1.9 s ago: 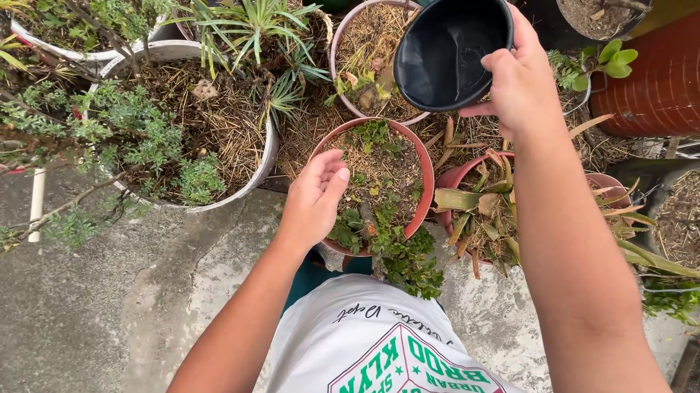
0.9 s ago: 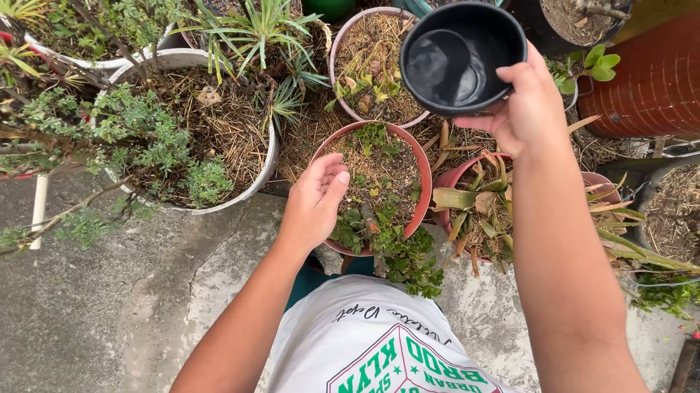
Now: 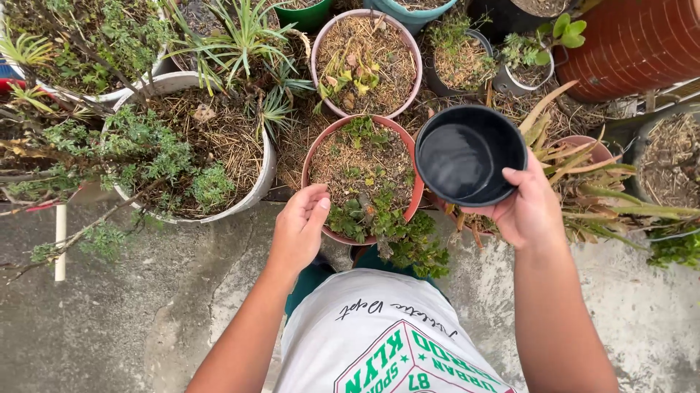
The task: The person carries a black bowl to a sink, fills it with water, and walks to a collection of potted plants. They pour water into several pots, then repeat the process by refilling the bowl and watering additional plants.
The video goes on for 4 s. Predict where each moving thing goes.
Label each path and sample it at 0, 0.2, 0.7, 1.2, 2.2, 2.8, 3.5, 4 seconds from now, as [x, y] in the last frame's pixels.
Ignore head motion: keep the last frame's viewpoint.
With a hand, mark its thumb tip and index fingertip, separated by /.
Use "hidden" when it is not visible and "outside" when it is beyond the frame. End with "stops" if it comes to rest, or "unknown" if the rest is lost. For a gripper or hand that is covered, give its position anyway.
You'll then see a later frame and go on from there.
black bowl: [470, 156] [460, 170] [457, 166] [425, 122] [398, 100] [391, 107] [370, 115] [416, 99]
left hand: [327, 202]/[326, 188] [330, 206]/[330, 193] [321, 218]/[322, 202] [327, 203]/[327, 188] [329, 194]/[328, 180] [331, 194]/[330, 179] [331, 201]/[330, 185] [321, 210]/[319, 192]
right hand: [507, 166]/[506, 136] [495, 183]/[495, 152] [492, 178]/[508, 143] [460, 142]/[466, 93] [430, 113]/[429, 64] [418, 119]/[413, 73] [396, 140]/[381, 108] [445, 119]/[455, 82]

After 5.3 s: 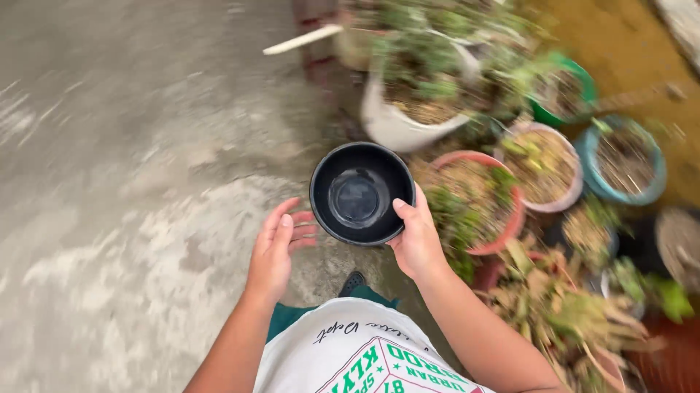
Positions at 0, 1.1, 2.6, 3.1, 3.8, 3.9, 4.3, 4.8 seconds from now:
black bowl: [362, 193] outside outside outside hidden hidden hidden hidden
left hand: [285, 217]/[296, 200] outside outside unknown
right hand: [396, 199]/[404, 175] outside outside outside unknown

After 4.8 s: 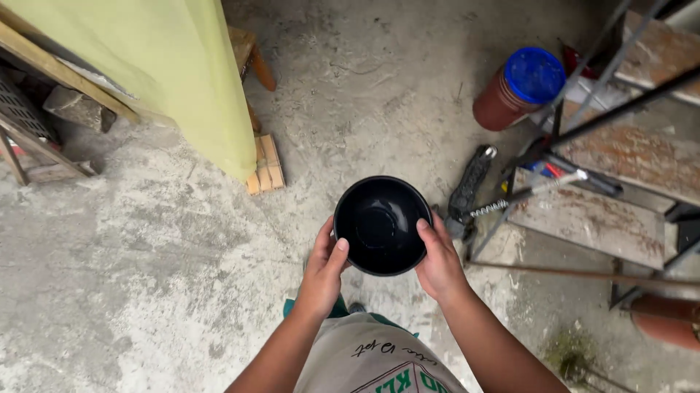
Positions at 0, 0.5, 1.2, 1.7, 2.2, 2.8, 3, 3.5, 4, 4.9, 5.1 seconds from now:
black bowl: [383, 225] outside outside outside outside outside outside outside outside stops
left hand: [342, 242]/[334, 218] outside outside outside outside outside outside outside outside outside outside
right hand: [421, 220]/[416, 203] outside outside outside outside outside outside outside outside outside outside

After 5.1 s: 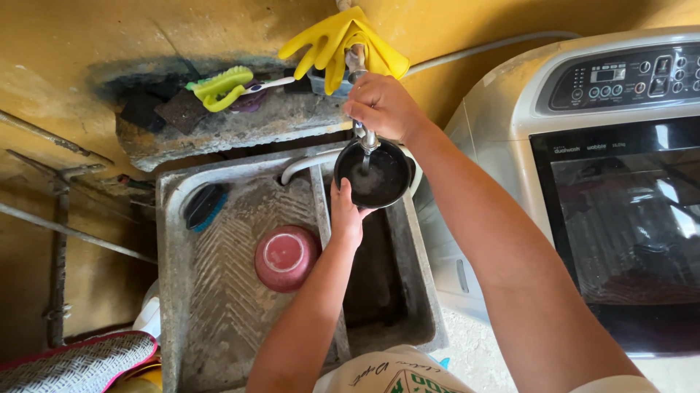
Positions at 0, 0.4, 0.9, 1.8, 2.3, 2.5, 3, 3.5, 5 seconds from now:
black bowl: [372, 172] [371, 176] [371, 176] [373, 184] [458, 272] [547, 371] outside outside hidden
metal faucet handle: [360, 92] [359, 93] [359, 92] [372, 80] [389, 107] [389, 107] hidden hidden hidden
left hand: [344, 181]/[345, 170] [341, 175]/[335, 173] [341, 173]/[335, 171] [344, 181]/[337, 174] [437, 253]/[429, 236] [533, 349]/[522, 320] outside outside unknown
right hand: [349, 111]/[369, 122] [345, 109]/[368, 126] [346, 113]/[364, 125] [353, 97]/[372, 91] [518, 368]/[529, 350] outside outside outside unknown

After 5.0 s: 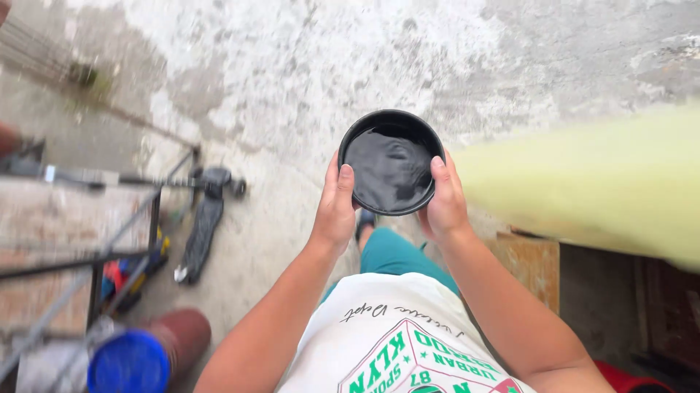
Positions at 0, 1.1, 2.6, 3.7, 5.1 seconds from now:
black bowl: [390, 163] outside outside outside outside
left hand: [347, 166]/[341, 146] outside outside outside outside
right hand: [436, 162]/[429, 137] outside outside outside outside

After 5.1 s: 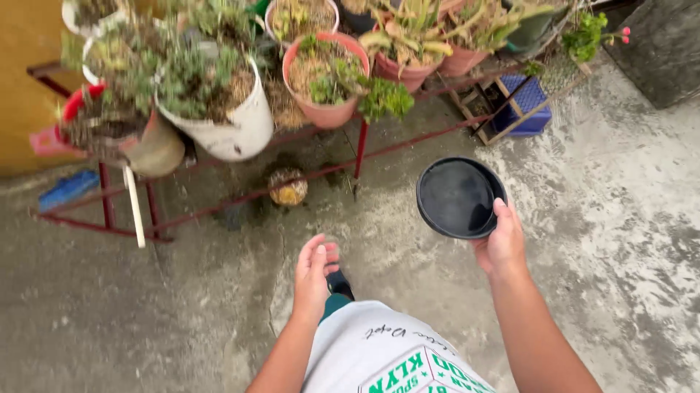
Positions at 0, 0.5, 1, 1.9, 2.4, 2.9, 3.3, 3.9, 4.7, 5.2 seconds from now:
black bowl: [460, 198] [429, 62] outside [351, 1] [333, 9] [350, 10] [377, 12] [393, 15] [381, 1] [357, 17]
left hand: [320, 249]/[323, 237] [321, 120]/[323, 116] [310, 80]/[310, 81] [308, 78]/[306, 80] [302, 79]/[300, 81] [306, 79]/[305, 81] [316, 78]/[314, 79] [318, 78]/[318, 79] [307, 82]/[308, 80] [315, 99]/[314, 100]
right hand: [501, 201]/[497, 187] [462, 50]/[459, 41] outside outside outside outside outside outside outside outside

